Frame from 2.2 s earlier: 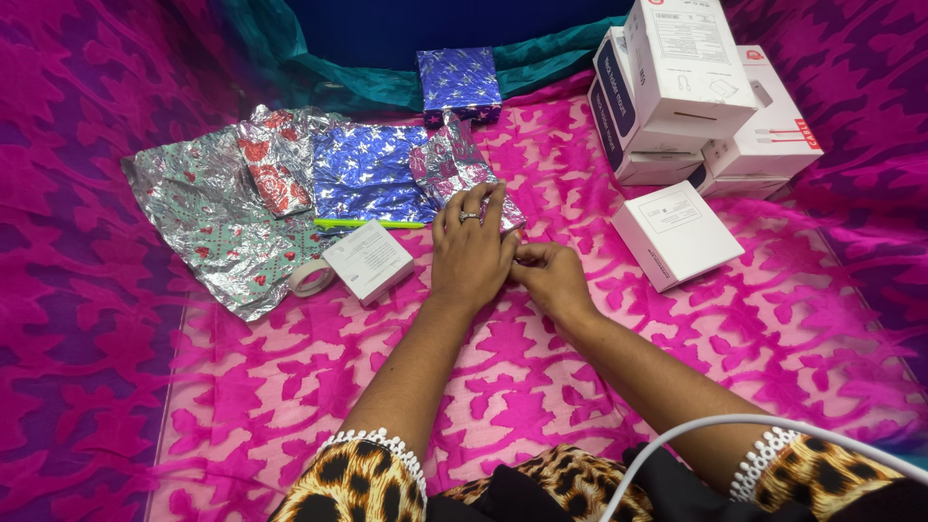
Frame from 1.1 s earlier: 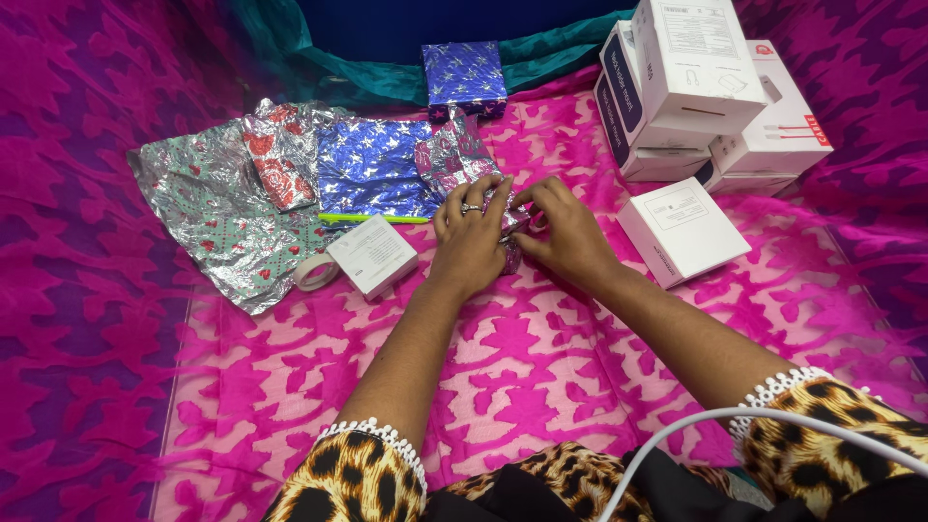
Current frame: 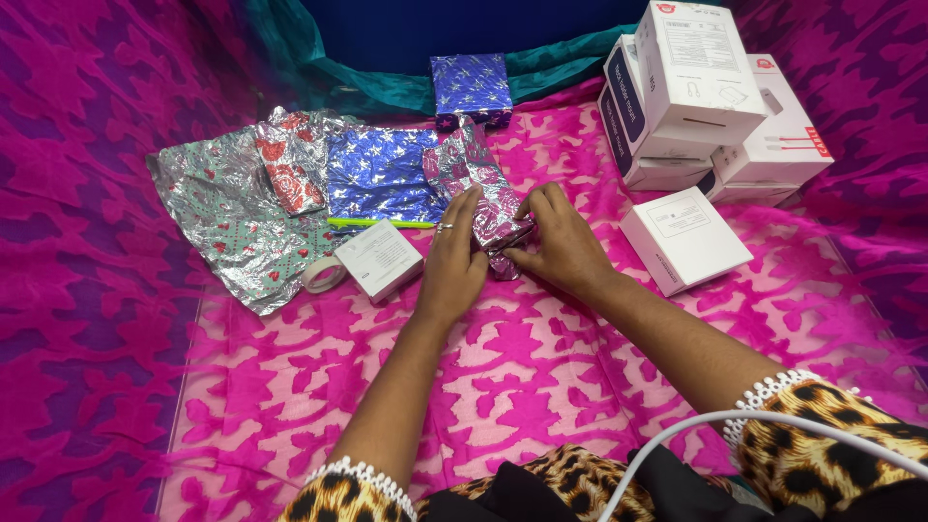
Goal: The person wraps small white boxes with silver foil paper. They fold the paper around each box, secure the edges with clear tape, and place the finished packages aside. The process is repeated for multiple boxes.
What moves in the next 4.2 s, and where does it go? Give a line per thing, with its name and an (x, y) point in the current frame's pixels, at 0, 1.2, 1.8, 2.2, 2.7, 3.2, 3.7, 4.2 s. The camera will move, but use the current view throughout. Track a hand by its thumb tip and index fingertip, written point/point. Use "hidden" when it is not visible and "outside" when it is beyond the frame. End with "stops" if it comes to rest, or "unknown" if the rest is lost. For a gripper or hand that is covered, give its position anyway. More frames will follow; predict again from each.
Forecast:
box wrapped in pink rose-patterned foil: (481, 194) (434, 210) stops
lime green pen: (380, 223) (346, 236) (355, 179) (365, 212) (368, 217) (356, 224) (361, 236) (357, 235)
roll of clear tape: (323, 274) (323, 274) (326, 293) (337, 301) (335, 310) (321, 331) stops
left hand: (476, 251)/(478, 184) (309, 308)/(275, 282) (329, 292)/(314, 283) (338, 295)/(324, 284) (322, 275)/(321, 277) (325, 302)/(325, 315) (323, 302)/(329, 312) (322, 302)/(331, 310)
right hand: (509, 257)/(525, 214) (408, 251)/(402, 241) (389, 225)/(395, 210) (341, 252)/(340, 241) (347, 257)/(346, 248) (336, 271)/(339, 259) (336, 277)/(345, 268) (335, 276)/(345, 267)

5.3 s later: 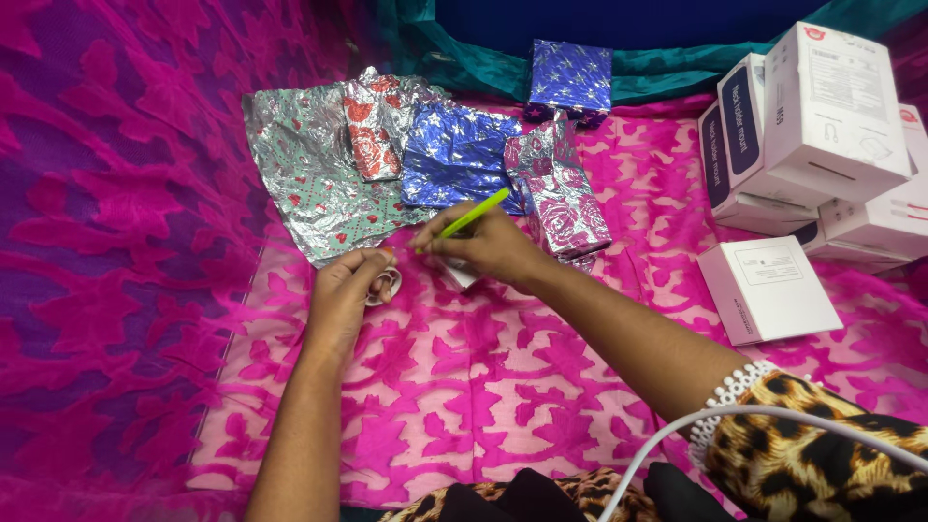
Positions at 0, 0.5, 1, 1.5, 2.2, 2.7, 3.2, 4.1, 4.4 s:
lime green pen: (468, 216) (504, 158) (455, 193) stops
roll of clear tape: (381, 284) (391, 284) (415, 278) (428, 276) (421, 287) (420, 284) stops
small white box: (460, 267) (460, 267) (460, 267) (454, 260) (454, 251) (452, 246) (451, 244) (463, 238) (463, 238)
left hand: (382, 255)/(395, 260) (397, 264)/(406, 265) (435, 273)/(441, 264) (449, 272)/(444, 251) (410, 257)/(411, 245) (414, 249)/(409, 242) (421, 257)/(407, 256) (534, 294)/(522, 284) (594, 305)/(573, 301)
right hand: (428, 250)/(422, 246) (466, 162)/(455, 175) (449, 250)/(443, 232) (456, 250)/(470, 231) (450, 267)/(477, 225) (450, 261)/(474, 235) (448, 259)/(473, 236) (556, 253)/(534, 240) (606, 291)/(596, 277)

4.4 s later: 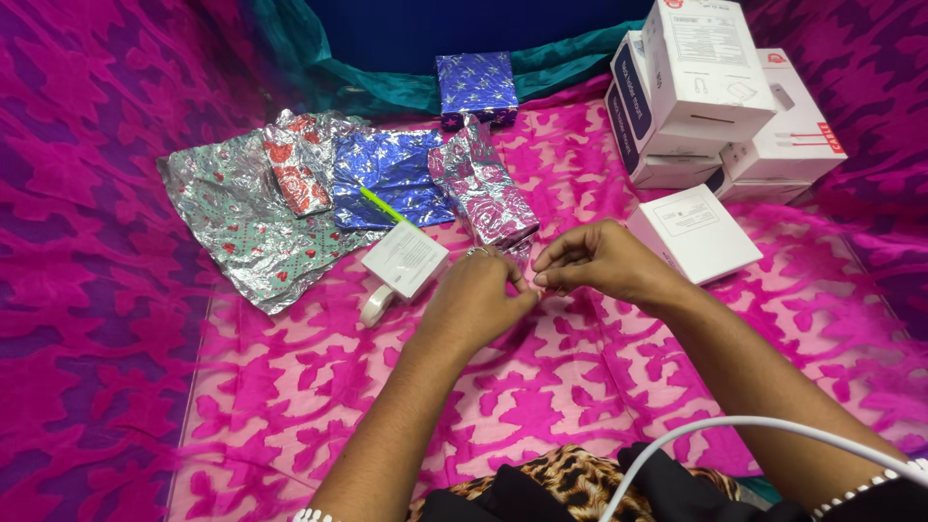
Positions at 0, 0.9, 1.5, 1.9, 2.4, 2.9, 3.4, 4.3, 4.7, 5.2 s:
left hand: (534, 294)/(516, 295) (530, 241)/(509, 182) (512, 255)/(517, 195) (487, 257)/(489, 189) (482, 256)/(476, 186) stops
right hand: (543, 278)/(532, 267) (564, 223)/(577, 192) (551, 237)/(546, 225) (539, 259)/(535, 248) (528, 256)/(524, 246) (521, 251)/(525, 239) (522, 249)/(524, 237) (516, 251)/(522, 233) (518, 247)/(520, 222) (520, 240)/(524, 223)

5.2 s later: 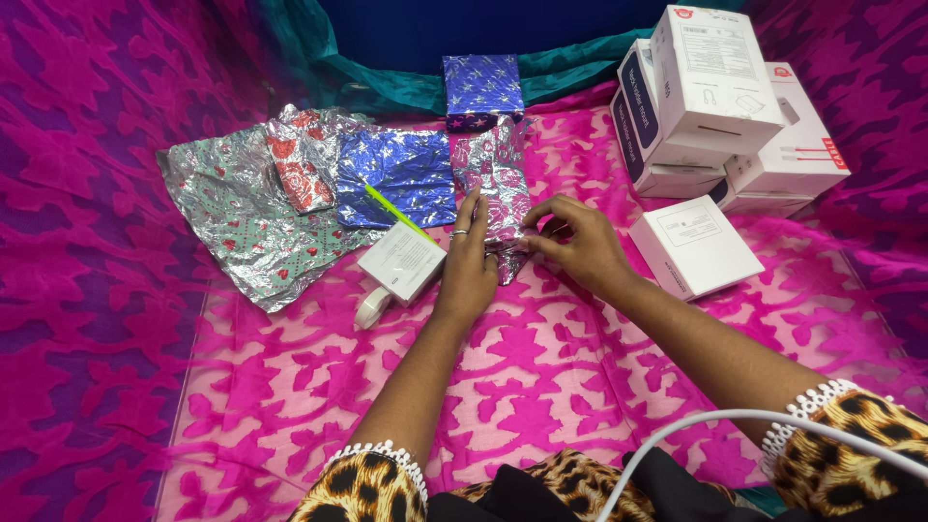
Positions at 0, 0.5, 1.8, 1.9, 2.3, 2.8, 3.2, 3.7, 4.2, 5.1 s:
left hand: (485, 260)/(483, 190) (487, 259)/(482, 190) (489, 282)/(494, 266) (485, 281)/(497, 261) (496, 281)/(498, 266) (494, 270)/(491, 252) (498, 275)/(500, 257) (500, 274)/(497, 246) (487, 260)/(491, 244) (505, 255)/(500, 230)
right hand: (524, 243)/(528, 226) (530, 227)/(545, 211) (510, 297)/(505, 265) (512, 296)/(502, 266) (506, 296)/(511, 271) (505, 278)/(512, 256) (505, 282)/(509, 259) (512, 273)/(508, 257) (514, 272)/(510, 257) (510, 260)/(513, 240)

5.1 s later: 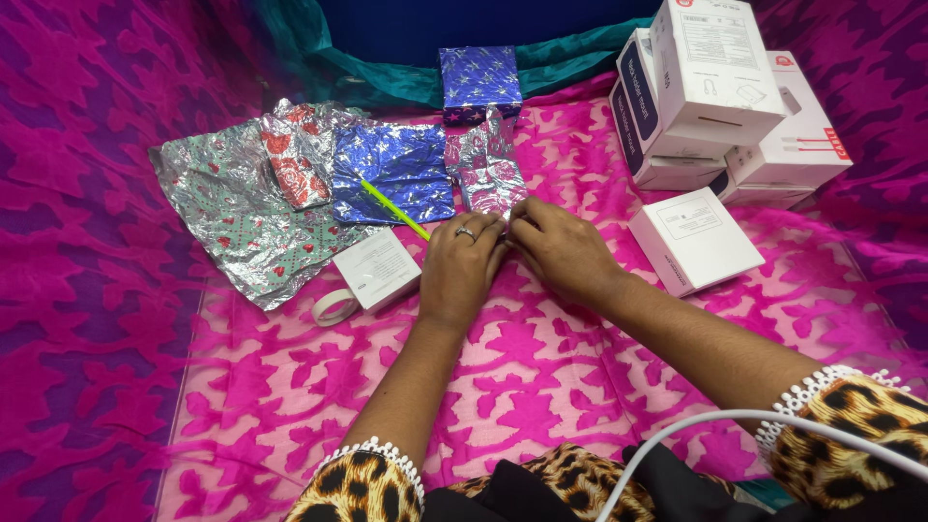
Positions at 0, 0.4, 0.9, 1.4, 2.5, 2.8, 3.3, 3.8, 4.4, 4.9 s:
lime green pen: (397, 212) (397, 212) (397, 212) (397, 212) (397, 212) (397, 212) (397, 212) (397, 212) (381, 215) (415, 160)
left hand: (506, 244)/(501, 219) (504, 245)/(500, 217) (508, 252)/(499, 216) (508, 251)/(500, 217) (505, 235)/(505, 222) (500, 234)/(503, 219) (498, 230)/(505, 212) (363, 266)/(344, 234) (358, 288)/(341, 272) (364, 285)/(352, 264)
right hand: (511, 249)/(514, 229) (516, 252)/(511, 235) (515, 255)/(515, 239) (515, 251)/(515, 237) (511, 243)/(518, 223) (515, 240)/(516, 227) (514, 240)/(520, 226) (455, 266)/(460, 256) (432, 266)/(422, 251) (407, 233)/(401, 214)

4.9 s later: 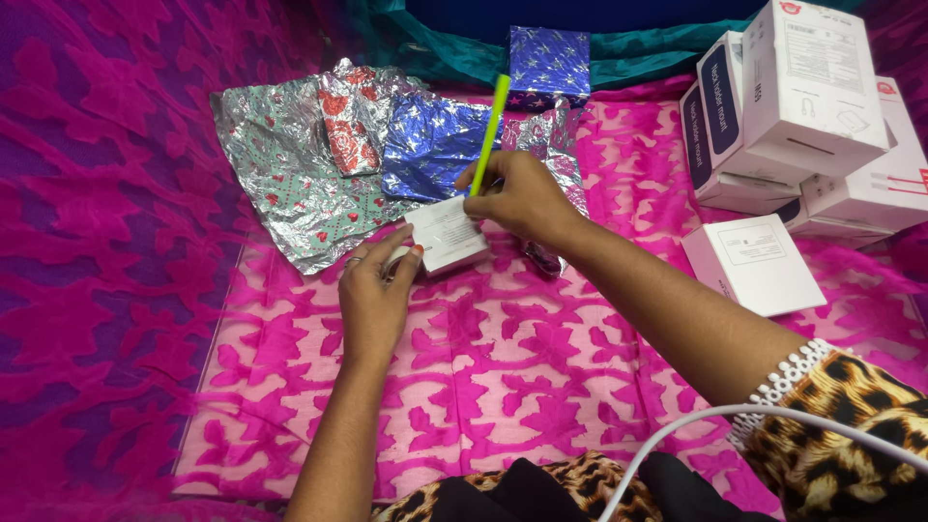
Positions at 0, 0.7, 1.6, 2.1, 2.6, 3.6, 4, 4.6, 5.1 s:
lime green pen: (490, 136) (467, 183) (468, 198) (466, 201) (462, 203) (457, 206) (447, 230) (465, 190) (461, 192)
roll of clear tape: (397, 262) (419, 276) (394, 287) (398, 276) (399, 272) (395, 274) stops
left hand: (417, 254)/(407, 231) (414, 252)/(421, 240) (418, 261)/(411, 265) (419, 253)/(420, 262) (419, 257)/(415, 260) stops
right hand: (467, 210)/(464, 189) (444, 217)/(437, 218) (434, 237)/(439, 231) (437, 239)/(437, 232) (433, 242)/(434, 237) (429, 249)/(437, 236) (426, 266)/(433, 249) (433, 229)/(435, 226) (429, 233)/(434, 231)

